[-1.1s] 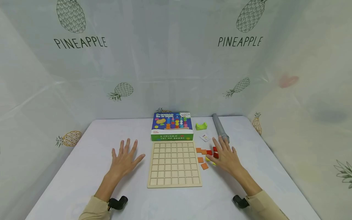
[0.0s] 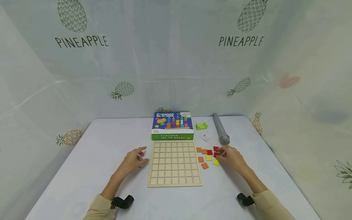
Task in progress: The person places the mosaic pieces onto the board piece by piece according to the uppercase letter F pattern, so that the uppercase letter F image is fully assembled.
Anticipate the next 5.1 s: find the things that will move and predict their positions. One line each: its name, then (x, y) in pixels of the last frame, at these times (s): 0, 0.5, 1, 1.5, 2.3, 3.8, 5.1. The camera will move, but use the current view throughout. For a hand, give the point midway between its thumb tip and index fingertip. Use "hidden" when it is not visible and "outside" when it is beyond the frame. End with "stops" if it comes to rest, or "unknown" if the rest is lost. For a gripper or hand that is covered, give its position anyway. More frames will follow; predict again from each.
red square tile: (216, 155) (216, 155) (216, 155) (214, 152) (197, 150) (180, 149) (180, 149)
left hand: (146, 156) (150, 161) stops
right hand: (219, 157) (219, 158) (219, 158) (217, 156) (199, 153) (181, 151) (208, 151)

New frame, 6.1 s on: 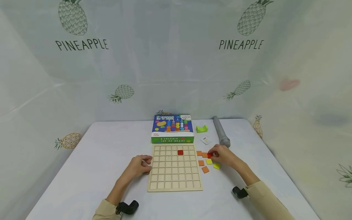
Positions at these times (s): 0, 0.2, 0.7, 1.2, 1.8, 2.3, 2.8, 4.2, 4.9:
red square tile: (210, 156) (209, 156) (209, 155) (205, 154) (193, 153) (182, 151) (175, 152) stops
right hand: (212, 158) (212, 158) (212, 158) (208, 157) (194, 156) (183, 155) (175, 155) (174, 154) (178, 151)

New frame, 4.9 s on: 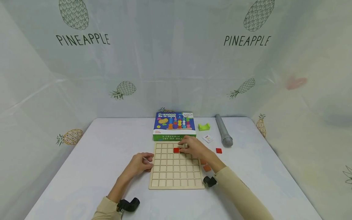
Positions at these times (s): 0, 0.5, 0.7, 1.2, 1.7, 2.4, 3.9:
red square tile: (218, 150) (218, 150) (218, 150) (219, 151) (218, 151) (204, 149) (172, 151)
right hand: (180, 150) (213, 150) (219, 152) (221, 154) (220, 155) (205, 152) (171, 153)

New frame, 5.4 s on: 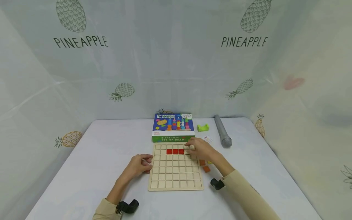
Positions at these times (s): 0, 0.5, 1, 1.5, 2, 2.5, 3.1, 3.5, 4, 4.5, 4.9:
orange square tile: (206, 154) (206, 154) (206, 154) (205, 153) (203, 152) (188, 154) (177, 156) (171, 158) stops
right hand: (187, 151) (206, 155) (208, 157) (208, 156) (204, 155) (190, 156) (178, 158) (172, 160) (170, 159) (170, 159) (178, 154)

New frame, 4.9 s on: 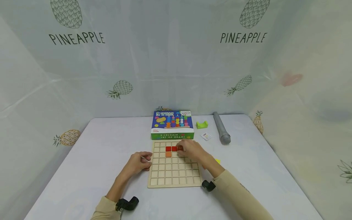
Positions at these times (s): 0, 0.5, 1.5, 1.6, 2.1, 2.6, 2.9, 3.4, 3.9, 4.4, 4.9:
orange square tile: (199, 149) (199, 149) (200, 149) (200, 149) (196, 150) (188, 152) (181, 155) (173, 159) (168, 161) stops
right hand: (178, 152) (199, 150) (201, 152) (201, 152) (197, 153) (188, 155) (181, 157) (172, 161) (168, 163) (168, 163) (179, 158)

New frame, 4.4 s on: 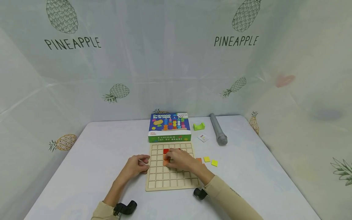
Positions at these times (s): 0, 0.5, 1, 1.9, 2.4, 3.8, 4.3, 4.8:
orange square tile: (199, 160) hidden hidden (199, 161) (199, 160) (169, 168) (166, 169) (166, 169)
right hand: (166, 165) (176, 159) (196, 160) (200, 164) (201, 163) (169, 171) (166, 172) (166, 172)

